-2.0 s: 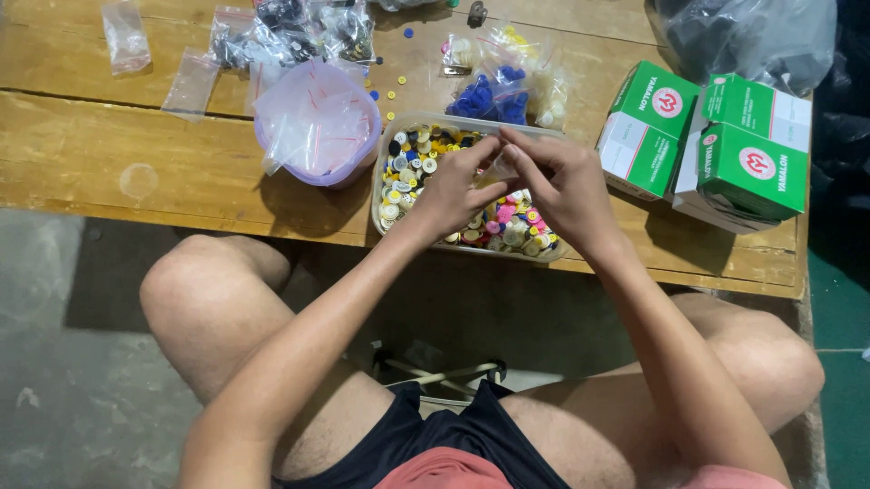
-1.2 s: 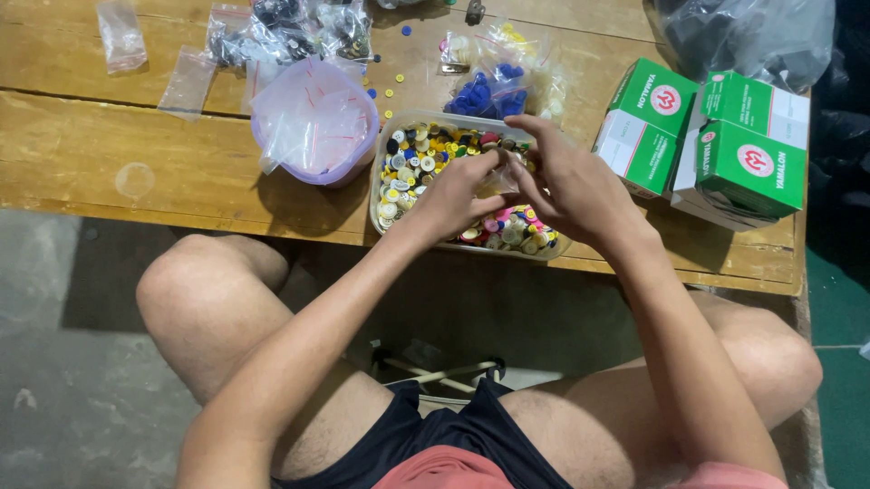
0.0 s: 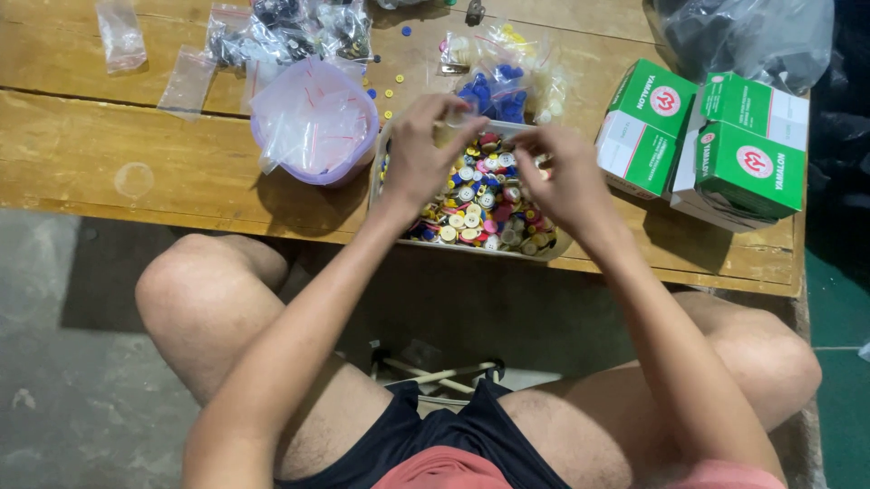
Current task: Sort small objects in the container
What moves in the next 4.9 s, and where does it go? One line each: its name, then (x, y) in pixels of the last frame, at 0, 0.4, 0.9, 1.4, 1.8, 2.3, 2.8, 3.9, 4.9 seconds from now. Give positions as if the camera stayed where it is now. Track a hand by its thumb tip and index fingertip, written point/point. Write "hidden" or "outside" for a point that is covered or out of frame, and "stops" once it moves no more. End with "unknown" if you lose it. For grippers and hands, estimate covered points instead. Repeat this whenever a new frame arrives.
small clear zip bag of yellow buttons: (450, 128) (437, 125) (435, 133) (449, 148) (484, 174) (465, 152) (457, 144) (472, 160) (479, 160)
left hand: (493, 123)/(472, 111) (471, 118)/(444, 118) (462, 128)/(430, 125) (467, 136)/(448, 140) (491, 167)/(482, 169) (480, 122)/(470, 128) (483, 133)/(465, 137) (487, 177)/(487, 151) (492, 173)/(505, 132)
right hand: (515, 154)/(513, 138) (492, 163)/(498, 154) (487, 166)/(489, 158) (475, 160)/(470, 155) (507, 174)/(500, 169) (510, 171)/(499, 158) (498, 188)/(487, 174) (502, 143)/(501, 126) (497, 143)/(490, 137)

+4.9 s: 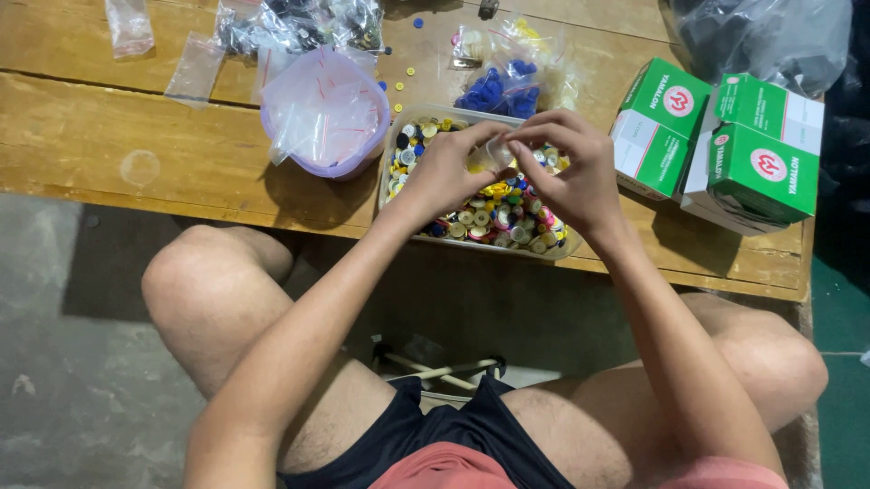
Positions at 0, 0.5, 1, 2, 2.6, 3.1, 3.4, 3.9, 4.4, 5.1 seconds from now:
small clear zip bag of yellow buttons: (491, 158) (498, 172) (475, 135) (461, 139) stops
left hand: (503, 171)/(518, 129) (491, 196)/(499, 158) (485, 148)/(478, 130) (490, 181)/(493, 165) (486, 173)/(488, 160) (492, 171)/(495, 170) (503, 155)/(508, 155) (504, 160)/(504, 150) (507, 168)/(504, 140) (524, 167)/(526, 158)
right hand: (511, 140)/(505, 134) (536, 168)/(519, 154) (550, 141)/(539, 123) (522, 168)/(515, 160) (506, 183)/(493, 169) (507, 173)/(498, 162) (513, 170)/(505, 150) (513, 166)/(510, 140) (518, 162)/(517, 137) (531, 152)/(513, 163)

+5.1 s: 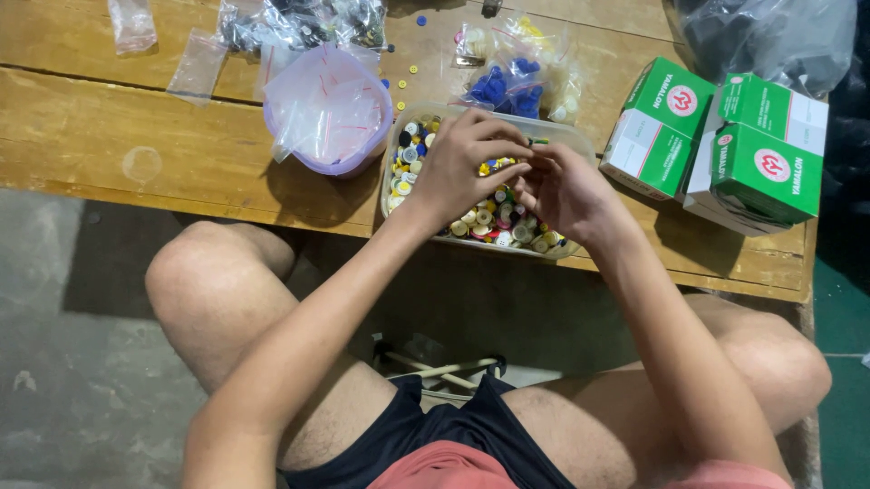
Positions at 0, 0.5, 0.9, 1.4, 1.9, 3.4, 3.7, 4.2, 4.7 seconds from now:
left hand: (525, 164)/(527, 156) (473, 179)/(479, 176) (474, 163)/(478, 175) (474, 173)/(485, 158) (484, 170)/(499, 140) (471, 131)/(489, 114) (474, 128)/(500, 99) (489, 116)/(493, 78) (480, 108)/(502, 79)
right hand: (533, 150)/(515, 160) (525, 160)/(517, 151) (505, 172)/(499, 160) (501, 167)/(496, 159) (505, 158)/(504, 148) (517, 175)/(520, 158) (503, 196)/(506, 177) (511, 182)/(519, 193) (521, 172)/(512, 152)

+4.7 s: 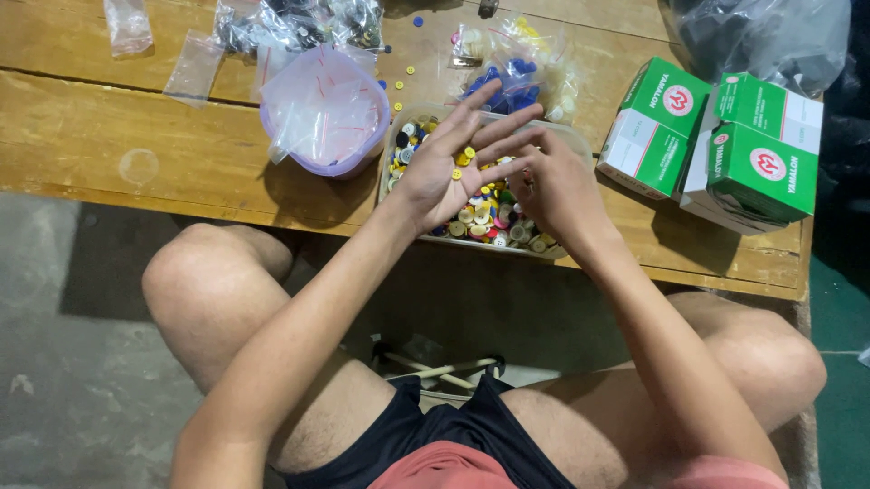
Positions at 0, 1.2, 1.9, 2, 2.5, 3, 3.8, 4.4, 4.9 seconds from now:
left hand: (477, 110)/(499, 80) (496, 158)/(490, 182) (482, 186)/(484, 185) (482, 186)/(484, 185) (487, 185)/(493, 182) (492, 167)/(498, 163) (483, 124)/(505, 142) (473, 133)/(499, 140) (475, 126)/(505, 135)
right hand: (518, 173)/(510, 153) (514, 162)/(506, 156) (514, 190)/(507, 180) (505, 196)/(502, 183) (508, 191)/(503, 183) (504, 172)/(502, 162) (509, 149)/(506, 131) (521, 147)/(508, 137) (487, 175)/(485, 173)

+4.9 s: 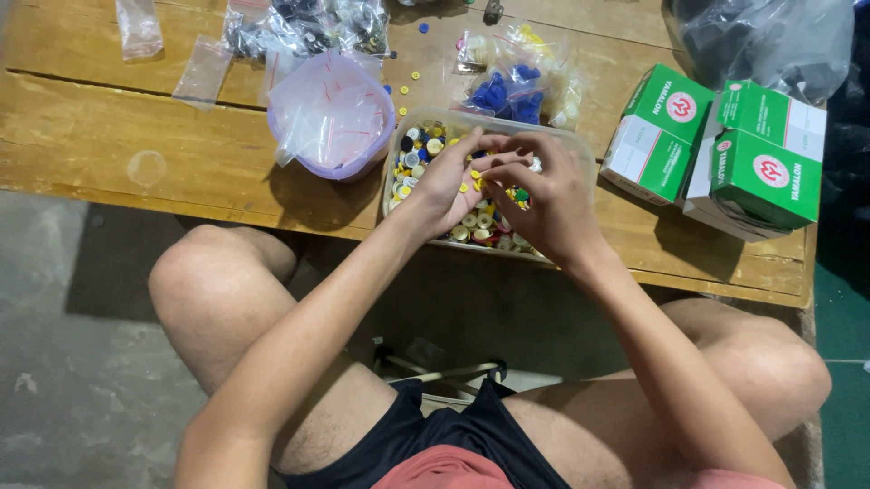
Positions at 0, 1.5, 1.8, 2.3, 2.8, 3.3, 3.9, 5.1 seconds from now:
small clear zip bag of yellow buttons: (459, 145) (459, 145) (459, 145) (459, 148) (477, 137) (484, 150) (501, 169) (502, 165)
handful of yellow buttons: (473, 181) hidden hidden hidden (531, 184) hidden hidden hidden
left hand: (478, 131)/(508, 139) (546, 186)/(530, 191) (552, 196)/(561, 166) (493, 142)/(454, 90) (481, 132)/(479, 110) (520, 154)/(495, 128) (520, 188)/(507, 153) (530, 170)/(523, 150)
right hand: (490, 179)/(489, 177) (496, 187)/(477, 190) (521, 189)/(503, 190) (515, 180)/(528, 213) (542, 190)/(514, 171) (540, 177)/(526, 173) (543, 157)/(522, 130) (546, 131)/(540, 92)

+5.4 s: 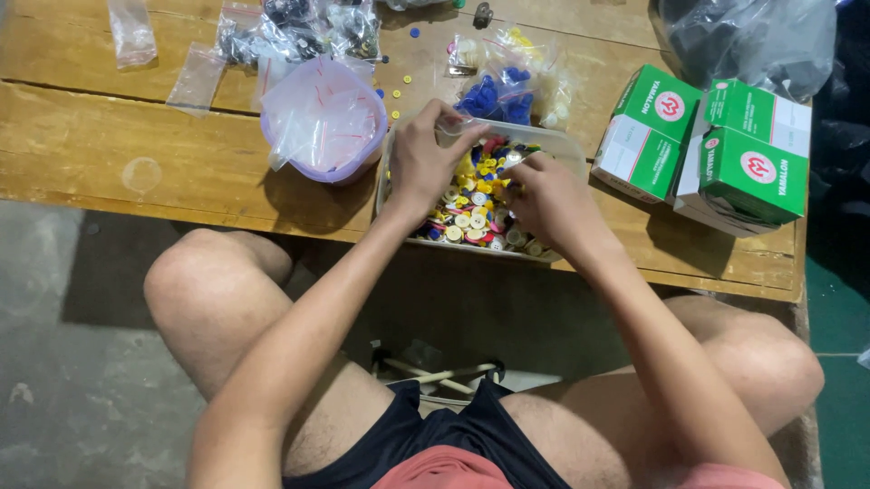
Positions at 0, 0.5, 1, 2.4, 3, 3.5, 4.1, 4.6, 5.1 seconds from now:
small clear zip bag of yellow buttons: (459, 145) (461, 155) (490, 158) (468, 141) (467, 150) (469, 150) (467, 148) (465, 144) (472, 165)
left hand: (490, 129)/(461, 121) (485, 142)/(466, 128) (510, 170)/(513, 147) (493, 138)/(483, 114) (484, 165)/(484, 124) (485, 163)/(481, 125) (495, 158)/(487, 127) (510, 148)/(510, 129) (497, 182)/(496, 168)
right hand: (508, 198)/(503, 178) (505, 181)/(509, 181) (529, 128)/(533, 128) (489, 193)/(487, 188) (500, 182)/(500, 177) (489, 191)/(486, 179) (496, 155)/(498, 150) (509, 147)/(512, 138) (506, 149)/(510, 132)

